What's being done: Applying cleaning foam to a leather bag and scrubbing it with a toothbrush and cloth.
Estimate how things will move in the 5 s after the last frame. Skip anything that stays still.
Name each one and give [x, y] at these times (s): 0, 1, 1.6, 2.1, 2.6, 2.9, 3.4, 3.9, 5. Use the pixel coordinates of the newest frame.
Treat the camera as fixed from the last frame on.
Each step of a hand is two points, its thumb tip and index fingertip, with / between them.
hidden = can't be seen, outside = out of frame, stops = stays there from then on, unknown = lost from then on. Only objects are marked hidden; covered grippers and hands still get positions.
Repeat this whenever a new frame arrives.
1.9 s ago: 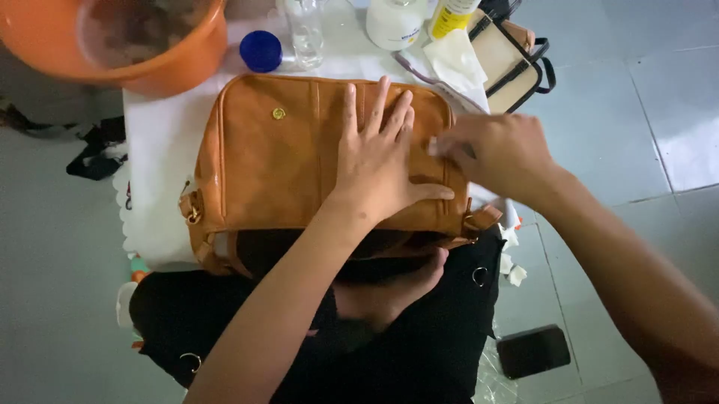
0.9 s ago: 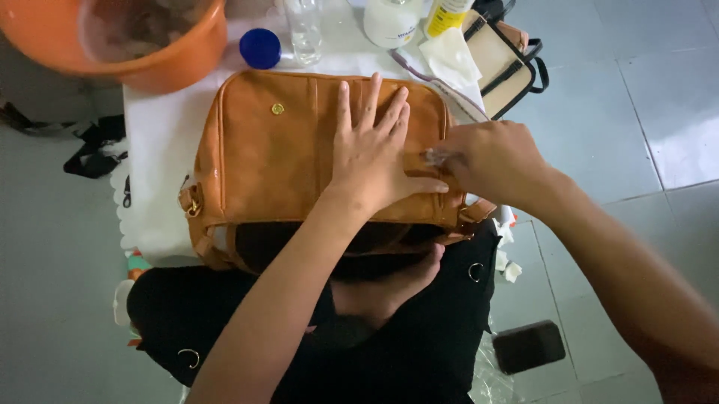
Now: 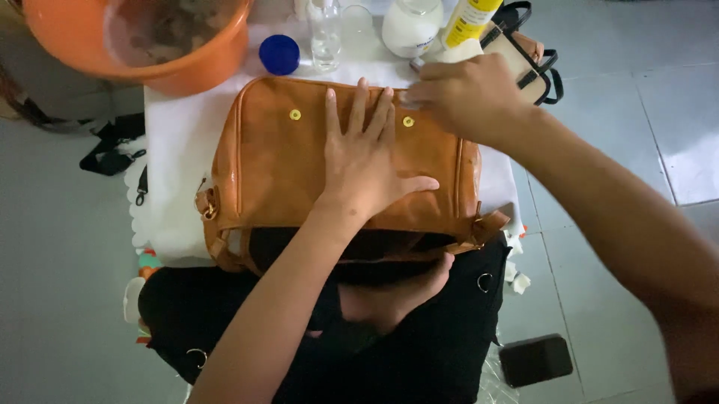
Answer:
tan leather bag: [348, 167] [348, 167] [348, 167] [364, 182] stops
gray and pink cloth: [409, 99] [347, 97] [513, 269] [352, 153] [360, 116] [444, 128] [349, 200] [453, 218] [389, 323]
left hand: [436, 184]/[386, 101] [330, 157]/[292, 111] [287, 193]/[260, 147] [272, 147]/[269, 108] [268, 148]/[268, 106] [269, 147]/[270, 108] [256, 142]/[256, 109] [246, 146]/[254, 120] [250, 143]/[256, 131]
right hand: [416, 103]/[418, 90] [361, 95]/[351, 93] [503, 255]/[498, 251] [341, 140]/[349, 133] [370, 112]/[371, 119] [461, 126]/[458, 135] [353, 213]/[351, 202] [456, 218]/[465, 211] [382, 305]/[372, 300]

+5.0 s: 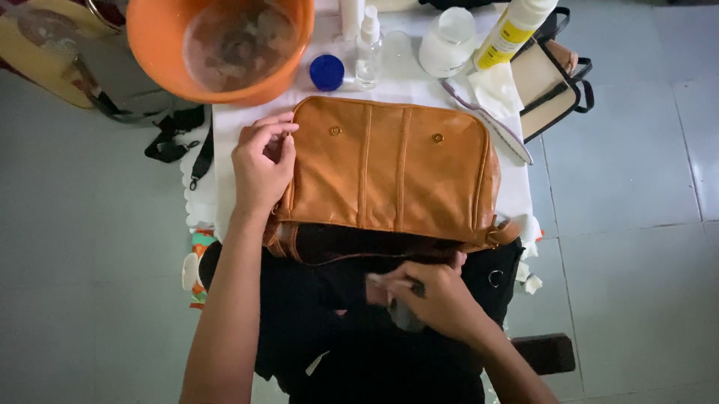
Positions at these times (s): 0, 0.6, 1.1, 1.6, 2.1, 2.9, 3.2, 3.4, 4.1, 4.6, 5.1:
tan leather bag: [384, 176] [384, 176] [385, 175] [377, 173] [375, 164] [377, 179] [375, 179] [379, 177] [388, 173] [389, 166] [392, 152]
gray and pink cloth: [399, 305] [438, 309] [465, 274] [457, 249] [454, 245] [467, 312] [470, 305] [466, 306] [470, 268] [484, 235] [478, 198]
left hand: [288, 141]/[294, 131] [349, 242]/[348, 228] [308, 220]/[317, 230] [299, 217]/[304, 227] [300, 212]/[302, 216] [287, 279]/[287, 259] [287, 269]/[272, 239] [287, 265]/[276, 249] [303, 242]/[275, 214] [273, 197]/[261, 194] [269, 175]/[261, 200]
right hand: [394, 290]/[386, 285] [440, 292]/[429, 284] [485, 231]/[472, 258] [480, 211]/[470, 240] [473, 208]/[464, 226] [454, 266]/[446, 274] [467, 249]/[457, 255] [454, 255]/[452, 251] [451, 233]/[476, 226] [500, 188]/[507, 202] [499, 156]/[506, 179]

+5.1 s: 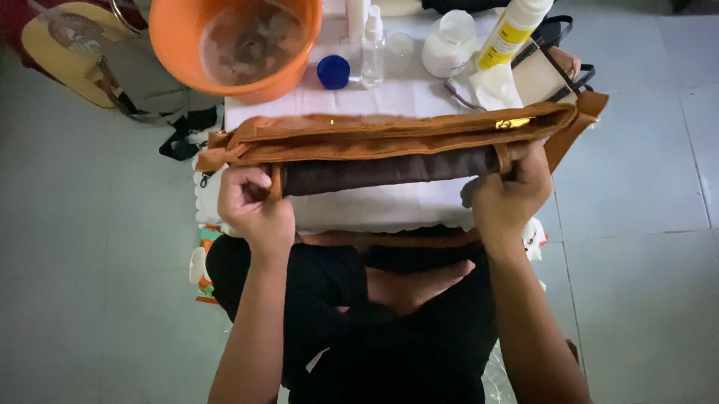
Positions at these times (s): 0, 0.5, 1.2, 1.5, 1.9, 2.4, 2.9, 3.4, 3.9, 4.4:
tan leather bag: [388, 147] [384, 186] [376, 156] stops
gray and pink cloth: [471, 195] [450, 288] [460, 255] [466, 245] [418, 139] [376, 150] [376, 163] [373, 186] hidden hidden
left hand: [274, 169]/[265, 191] [314, 254]/[275, 223] [305, 227]/[276, 222] [318, 247]/[304, 246] [358, 182]/[361, 156] stops
right hand: [492, 156]/[497, 176] [424, 262]/[444, 241] [444, 233]/[469, 229] [484, 260]/[491, 233] [411, 168]/[412, 140] [384, 178]/[367, 172] [374, 189]/[372, 189] [380, 187]/[382, 192] [375, 162]/[374, 162] [375, 195]/[381, 203]

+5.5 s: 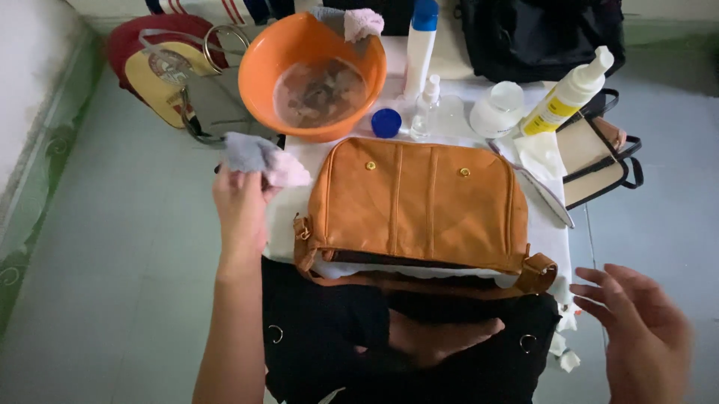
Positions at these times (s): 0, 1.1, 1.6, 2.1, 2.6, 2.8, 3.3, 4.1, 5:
gray and pink cloth: [265, 160] [274, 118] [291, 131] [288, 137] stops
purple and white toothbrush: [531, 181] [531, 181] [547, 187] [550, 184] [283, 279] [248, 290] [275, 267] [278, 251] [282, 249]
white and yellow foam pump bottle: [565, 98] [565, 98] [565, 98] [565, 98] [565, 98] [552, 121] [693, 161] [529, 248] [515, 244]
left hand: [257, 160]/[260, 149] [284, 95]/[259, 84] [303, 147]/[300, 131] [433, 244]/[435, 219] [290, 273]/[305, 266] [251, 279]/[271, 276] [284, 265]/[293, 258] [285, 244]/[297, 244] [287, 243]/[303, 246]
right hand: [609, 282]/[607, 274] [623, 275]/[623, 269] [548, 213]/[557, 197] [571, 224]/[573, 216] [535, 173]/[621, 130] [521, 129]/[592, 79] [660, 155]/outside [512, 243]/[510, 179] [494, 242]/[502, 184]

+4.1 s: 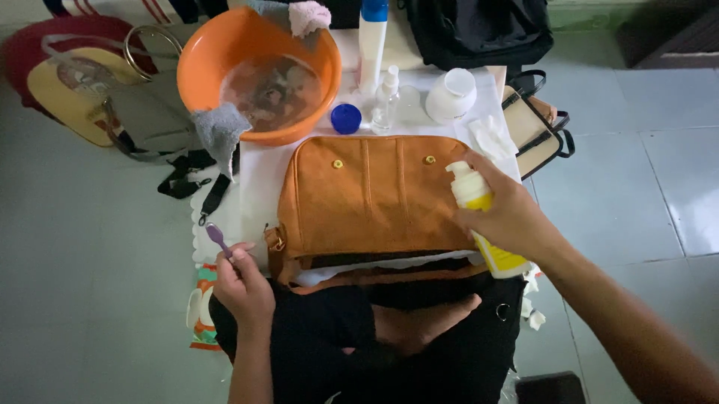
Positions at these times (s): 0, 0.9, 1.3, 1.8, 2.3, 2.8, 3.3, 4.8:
purple and white toothbrush: [231, 258] [237, 255] [237, 255] [398, 294] [452, 294] [454, 292] [444, 297] [394, 305]
white and yellow foam pump bottle: [485, 219] [479, 217] [475, 214] [477, 215] [463, 229] [465, 228] [446, 230] [397, 236]
left hand: [238, 250]/[252, 248] [240, 249]/[258, 249] [239, 249]/[261, 249] [458, 307]/[413, 294] [471, 296]/[455, 254] [467, 297]/[457, 251] [466, 303]/[444, 256] [410, 300]/[401, 262]
right hand: [466, 218]/[457, 158] [449, 220]/[450, 163] [449, 214]/[453, 156] [457, 209]/[466, 148] [439, 217]/[456, 159] [441, 220]/[462, 161] [429, 228]/[446, 162] [397, 229]/[411, 159]

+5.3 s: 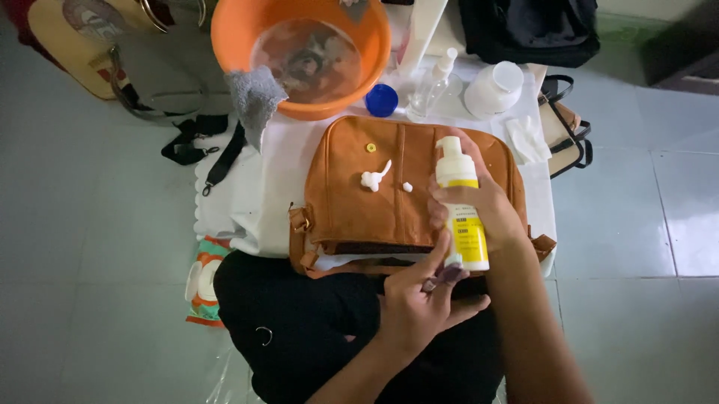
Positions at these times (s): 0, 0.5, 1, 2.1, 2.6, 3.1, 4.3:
purple and white toothbrush: [436, 282] [442, 256] [487, 300] [414, 301] [415, 275] [432, 243] [482, 240]
white and yellow foam pump bottle: [461, 206] [468, 193] [518, 221] [596, 80] [557, 81] stops
left hand: [477, 291]/[447, 236] [464, 252]/[455, 213] [499, 294]/[493, 250] [428, 320]/[425, 293] [419, 274]/[426, 268] [448, 280]/[434, 240] [301, 217]/[298, 194]
right hand: [441, 198]/[445, 127] [452, 179]/[463, 136] [489, 216]/[497, 154] [552, 85]/[591, 72] [545, 125]/[597, 88] [454, 293]/[449, 272] [494, 273]/[494, 259]

